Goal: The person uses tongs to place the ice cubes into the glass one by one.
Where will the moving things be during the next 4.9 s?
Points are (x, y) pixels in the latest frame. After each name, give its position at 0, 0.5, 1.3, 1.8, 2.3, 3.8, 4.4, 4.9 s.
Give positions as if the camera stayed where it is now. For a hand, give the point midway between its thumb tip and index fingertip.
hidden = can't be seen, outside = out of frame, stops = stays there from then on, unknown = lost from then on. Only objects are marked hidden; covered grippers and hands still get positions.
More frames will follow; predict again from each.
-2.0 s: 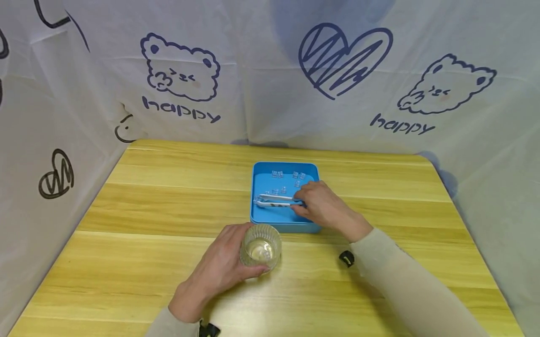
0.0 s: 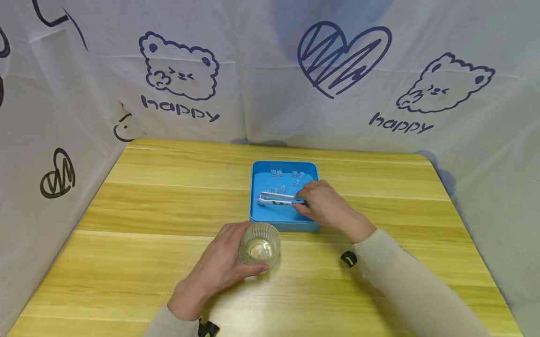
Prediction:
white tongs: (283, 198) (290, 200) (303, 200) (297, 216) (289, 231) (286, 238) (287, 239) (293, 226)
clear ice cube: (261, 198) (267, 198) (276, 195) (265, 212) (258, 228) (257, 237) (262, 248) (262, 248)
right hand: (292, 203) (298, 203) (314, 205) (311, 221) (304, 234) (300, 240) (300, 240) (304, 230)

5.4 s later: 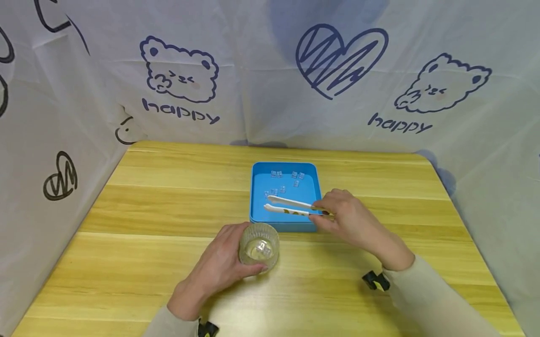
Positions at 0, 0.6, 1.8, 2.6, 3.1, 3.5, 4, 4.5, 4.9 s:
white tongs: (297, 207) (301, 188) (298, 192) (295, 195) stops
right hand: (307, 213) (309, 194) (305, 195) (302, 197) stops

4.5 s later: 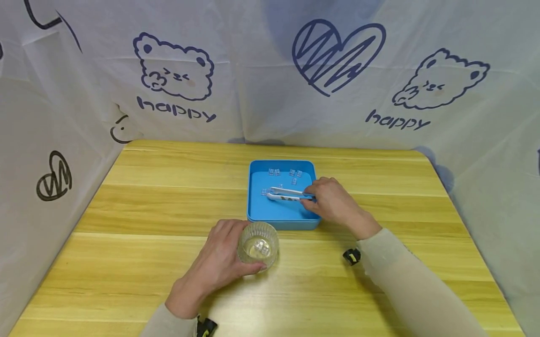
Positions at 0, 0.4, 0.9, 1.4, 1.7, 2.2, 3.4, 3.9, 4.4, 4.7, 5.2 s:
white tongs: (291, 194) (293, 195) (298, 199) (300, 199) (302, 199) (300, 211) (290, 236) (293, 228) (304, 201) (303, 190) (292, 187)
clear ice cube: (271, 191) (271, 191) (275, 194) (277, 193) (278, 193) (272, 205) (259, 247) hidden hidden hidden hidden
right hand: (299, 198) (301, 199) (304, 203) (309, 204) (311, 205) (313, 217) (301, 237) (305, 230) (315, 208) (312, 198) (300, 192)

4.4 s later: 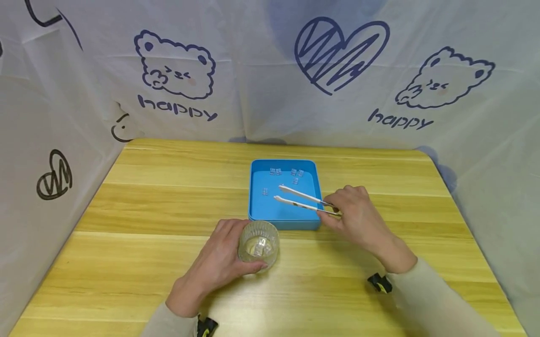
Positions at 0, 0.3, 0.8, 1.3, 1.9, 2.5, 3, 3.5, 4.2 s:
white tongs: (306, 200) (305, 190) (293, 187) (290, 190) (287, 191) stops
right hand: (317, 208) (314, 198) (301, 192) (298, 194) (294, 194) stops

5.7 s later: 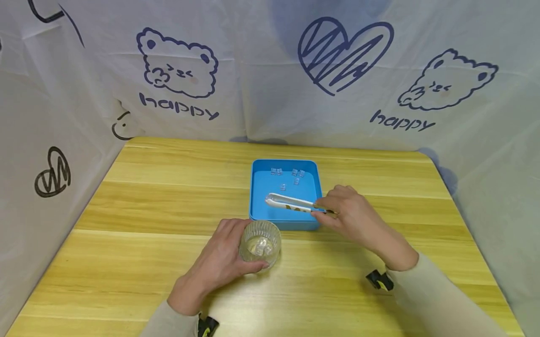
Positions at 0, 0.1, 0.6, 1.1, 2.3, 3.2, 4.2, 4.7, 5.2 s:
white tongs: (299, 204) (298, 210) (289, 232) (286, 235) (296, 205) (298, 183) (302, 189) stops
clear ice cube: (269, 198) (267, 204) (257, 228) (256, 232) hidden hidden hidden hidden hidden
right hand: (309, 211) (309, 216) (300, 234) (298, 236) (307, 215) (309, 195) stops

